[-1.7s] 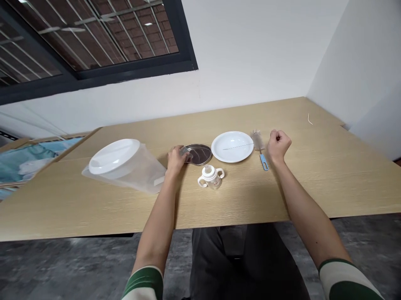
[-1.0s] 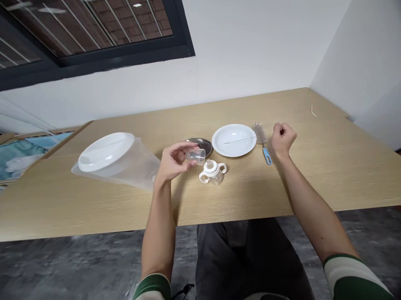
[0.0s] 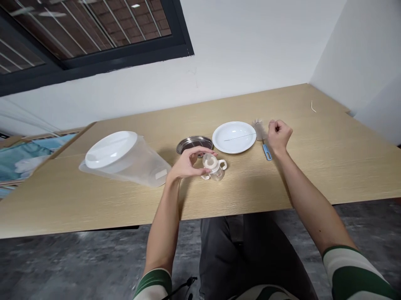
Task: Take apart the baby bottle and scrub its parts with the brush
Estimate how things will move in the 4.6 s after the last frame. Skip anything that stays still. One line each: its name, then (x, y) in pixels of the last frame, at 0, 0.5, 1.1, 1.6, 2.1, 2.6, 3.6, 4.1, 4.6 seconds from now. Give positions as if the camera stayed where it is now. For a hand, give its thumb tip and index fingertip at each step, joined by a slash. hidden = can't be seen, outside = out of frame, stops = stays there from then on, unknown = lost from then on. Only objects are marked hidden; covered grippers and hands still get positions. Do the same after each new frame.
left hand: (210, 173)/(213, 154) (212, 179)/(218, 161) (215, 174)/(220, 160) (216, 174)/(218, 160) (216, 174)/(219, 162) (216, 175)/(220, 160) (217, 176)/(218, 160) (219, 180)/(221, 161) (217, 177)/(221, 160)
right hand: (272, 121)/(275, 133) (264, 123)/(270, 137) (212, 169)/(212, 153) (211, 168)/(215, 158) (213, 169)/(214, 158) (214, 169)/(213, 159) (225, 151)/(220, 150) (223, 162)/(230, 164) (223, 167)/(224, 162)

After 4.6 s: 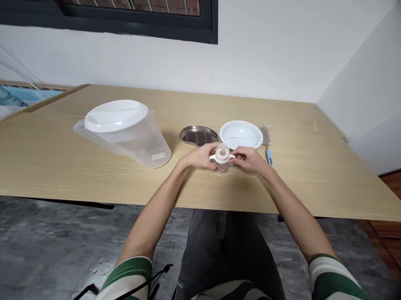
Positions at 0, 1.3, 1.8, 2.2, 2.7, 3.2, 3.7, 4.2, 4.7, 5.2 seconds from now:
clear plastic bottle cap: (222, 152) (224, 150) (223, 150) (240, 137) (245, 143) (246, 144) (246, 142) hidden hidden hidden
right hand: (228, 162)/(229, 158) (217, 161)/(226, 141) (216, 161)/(225, 138) (231, 146)/(245, 132) (238, 143)/(245, 135) (241, 141)/(244, 139) (242, 140)/(244, 138) (215, 159)/(224, 150) (217, 159)/(220, 149) (220, 162)/(225, 136)

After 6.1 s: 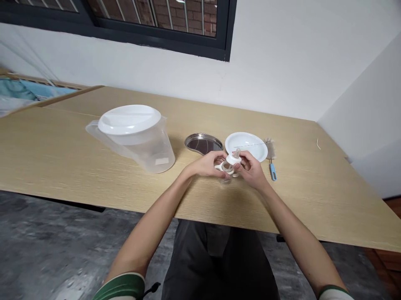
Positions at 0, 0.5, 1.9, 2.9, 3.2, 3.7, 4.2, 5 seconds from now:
white bottle collar ring: (234, 159) (234, 158) (238, 155) (255, 151) (256, 151) (253, 157) hidden hidden
left hand: (230, 179)/(230, 165) (234, 166)/(234, 164) stops
right hand: (234, 165)/(233, 155) (235, 163)/(234, 151) (243, 153)/(236, 154) (254, 150)/(252, 146) (254, 149)/(253, 147) (251, 156)/(250, 154) (252, 155)/(248, 159) (233, 164)/(235, 154)

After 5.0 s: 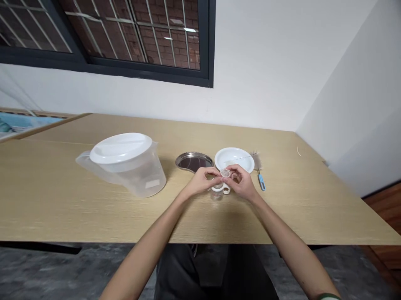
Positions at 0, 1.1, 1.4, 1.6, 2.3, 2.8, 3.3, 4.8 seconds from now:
clear silicone nipple: (226, 173) (254, 158) (254, 160) (255, 161) (253, 163) (247, 165) (247, 164) (242, 167)
left hand: (225, 179)/(224, 180) (216, 164)/(216, 170) (214, 164)/(215, 172) (214, 163)/(214, 173) (215, 164)/(214, 174) (216, 165)/(215, 175) (218, 166)/(215, 176) (215, 166)/(209, 176)
right hand: (224, 180)/(225, 170) (255, 157)/(257, 153) (254, 159)/(257, 157) (254, 159)/(257, 157) (250, 164)/(253, 159) (245, 164)/(247, 160) (246, 164)/(248, 160) (262, 158)/(259, 167)

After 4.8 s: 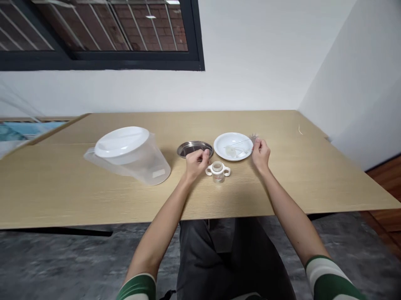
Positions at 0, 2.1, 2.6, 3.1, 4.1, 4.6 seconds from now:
translucent pitcher with white lid: (133, 156) hidden (153, 171) (159, 171) (193, 151) (190, 151)
right hand: (257, 139)/(255, 148) (284, 141)/(284, 148) (283, 142)/(283, 148) (282, 144)/(282, 149) (280, 143)/(280, 148) (279, 142)/(279, 148)

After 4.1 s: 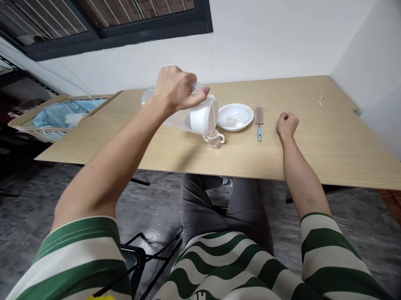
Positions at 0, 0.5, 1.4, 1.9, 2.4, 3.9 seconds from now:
translucent pitcher with white lid: (183, 113) (181, 114) (182, 112) (184, 116) (174, 98) (221, 96)
left hand: (205, 91)/(187, 93) (202, 92)/(188, 96) (200, 90)/(184, 93) (179, 87)/(167, 97) (157, 47)/(147, 71) (242, 76)/(229, 81)
right hand: (285, 114)/(283, 120) (284, 114)/(282, 120) (283, 114)/(281, 120) (283, 114)/(281, 120) (282, 114)/(280, 121) (277, 114)/(274, 122)

